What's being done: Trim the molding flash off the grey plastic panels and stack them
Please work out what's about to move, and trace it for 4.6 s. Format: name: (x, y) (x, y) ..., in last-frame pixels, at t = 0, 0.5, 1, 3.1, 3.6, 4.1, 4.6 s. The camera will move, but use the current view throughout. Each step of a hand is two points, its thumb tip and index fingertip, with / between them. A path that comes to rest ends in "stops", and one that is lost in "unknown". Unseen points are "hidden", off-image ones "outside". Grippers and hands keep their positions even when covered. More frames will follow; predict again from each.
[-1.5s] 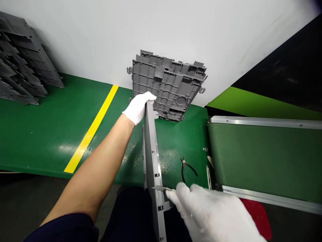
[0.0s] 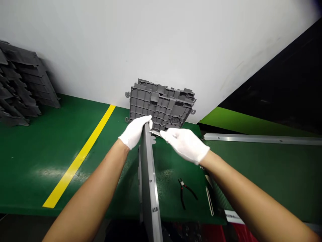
grey plastic panel: (149, 185) (150, 187) (151, 187) (152, 206) (147, 207) stops
metal trimming knife: (158, 134) (152, 132) (153, 135) (177, 214) outside outside (156, 181)
left hand: (151, 116)/(151, 128) (152, 118)/(150, 128) (154, 117)/(151, 127) (139, 130)/(131, 134) (130, 133)/(124, 136) (128, 133)/(122, 136) (128, 127)/(124, 135)
right hand: (161, 132)/(170, 145) (153, 131)/(164, 137) (155, 134)/(167, 141) (183, 213)/(190, 231) outside outside (161, 182)/(176, 193)

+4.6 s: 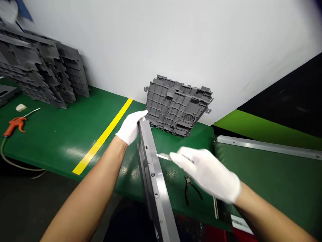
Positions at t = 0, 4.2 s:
grey plastic panel: (155, 180) (113, 96)
left hand: (147, 112)/(142, 120) (143, 80)/(144, 72)

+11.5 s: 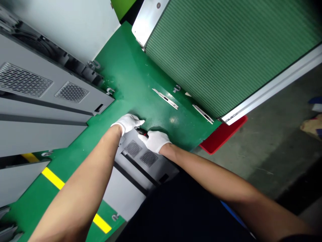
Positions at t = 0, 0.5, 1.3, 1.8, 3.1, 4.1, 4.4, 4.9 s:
grey plastic panel: (133, 173) (133, 174) (132, 175) (130, 186) (125, 172) (137, 175) stops
dark-handled cutting pliers: (142, 132) (143, 131) (142, 129) (162, 133) (186, 165) (175, 149) stops
left hand: (145, 123)/(138, 127) (145, 123)/(138, 126) (143, 122)/(138, 125) (152, 115)/(147, 122) (102, 179)/(102, 187) (182, 147)/(170, 147) (181, 147)/(170, 148) (179, 141)/(170, 145)
right hand: (139, 135)/(149, 138) (141, 133)/(149, 138) (139, 133)/(148, 137) (163, 134)/(165, 143) (186, 166)/(190, 174) (175, 156)/(180, 154) (174, 154)/(179, 155) (176, 153)/(183, 155)

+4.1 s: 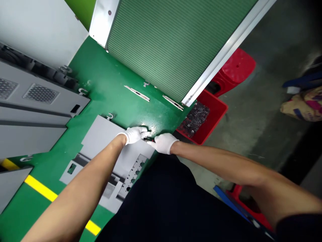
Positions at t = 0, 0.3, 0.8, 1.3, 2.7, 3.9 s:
dark-handled cutting pliers: (150, 139) (149, 139) (151, 139) (164, 142) (121, 130) (120, 128)
left hand: (152, 135)/(144, 138) (151, 136)/(143, 138) (147, 129)/(141, 135) (117, 108)/(113, 113) (118, 120)/(116, 126) (119, 119)/(115, 124)
right hand: (147, 145)/(157, 144) (146, 143)/(155, 145) (149, 142)/(159, 144) (164, 144)/(166, 156) (116, 131)/(127, 137) (114, 130)/(126, 135)

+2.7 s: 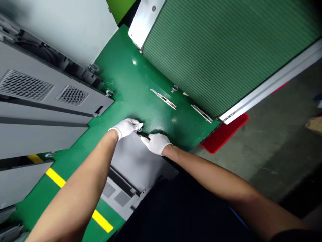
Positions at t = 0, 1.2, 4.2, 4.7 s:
grey plastic panel: (132, 171) (132, 171) hidden outside
dark-handled cutting pliers: (143, 134) (143, 133) (144, 213) (144, 213)

